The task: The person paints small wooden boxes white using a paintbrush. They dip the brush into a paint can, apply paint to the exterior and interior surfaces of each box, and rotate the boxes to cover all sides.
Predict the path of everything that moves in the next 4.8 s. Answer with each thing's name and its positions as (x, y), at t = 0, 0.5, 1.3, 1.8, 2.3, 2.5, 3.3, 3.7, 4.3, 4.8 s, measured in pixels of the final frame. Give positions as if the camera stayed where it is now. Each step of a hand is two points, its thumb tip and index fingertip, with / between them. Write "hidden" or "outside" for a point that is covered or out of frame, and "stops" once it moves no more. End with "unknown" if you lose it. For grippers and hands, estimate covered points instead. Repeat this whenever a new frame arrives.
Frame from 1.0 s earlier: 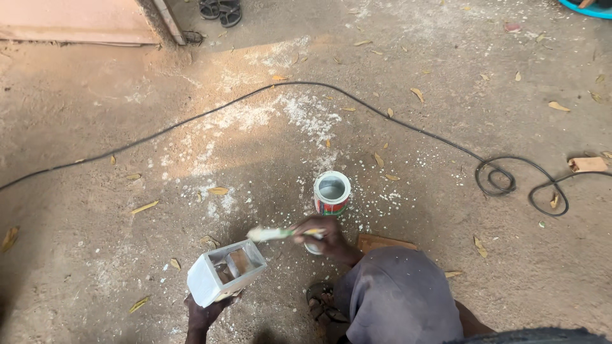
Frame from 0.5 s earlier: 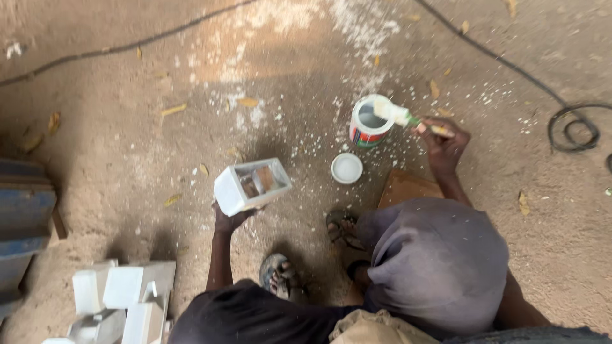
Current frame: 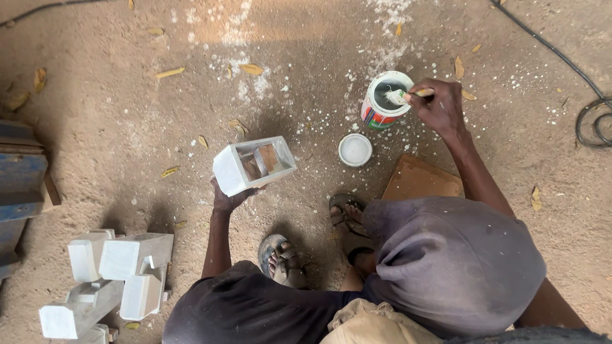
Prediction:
paintbrush with green and yellow handle: (407, 96) (397, 95) (434, 83) (442, 77) (397, 105) (327, 143) (301, 154) (300, 154) (299, 157) (291, 153)
white painted wooden box: (253, 165) (255, 168) (256, 167) (257, 167) (260, 161) (260, 160) (260, 160) (260, 159) (264, 157) (267, 154)
left hand: (245, 179)/(245, 161) (217, 167)/(245, 162) (263, 193)/(248, 168) (247, 181)/(246, 167) (268, 191)/(253, 167) (271, 192)/(250, 164) stops
right hand: (409, 95)/(410, 91) (395, 100)/(392, 95) (445, 77)/(443, 75) (456, 78)/(456, 77) (415, 109)/(414, 106) (346, 139)/(346, 140) (315, 162)/(314, 159) (314, 160)/(314, 158) (307, 169)/(305, 165) (307, 166)/(295, 160)

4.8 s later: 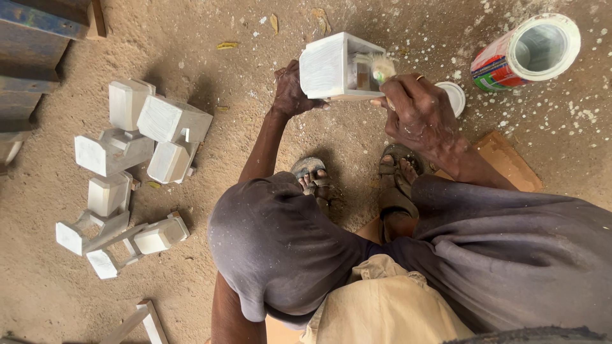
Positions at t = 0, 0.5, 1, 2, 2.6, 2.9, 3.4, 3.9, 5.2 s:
paintbrush with green and yellow handle: (384, 75) (385, 85) (403, 77) (410, 77) (394, 88) (382, 83) (395, 86) (413, 86) (456, 111)
left hand: (332, 112)/(324, 65) (330, 112)/(317, 62) (330, 111)/(311, 56) (326, 112)/(315, 65) (332, 112)/(312, 55) (333, 112)/(325, 67) (334, 112)/(317, 54) (334, 111)/(319, 61) (332, 110)/(315, 61)
right hand: (393, 99)/(385, 85) (397, 84)/(397, 84) (418, 66)/(417, 69) (429, 69)/(426, 72) (404, 111)/(397, 102) (395, 107)/(383, 102) (405, 98)/(404, 98) (425, 91)/(425, 87) (469, 119)/(470, 119)

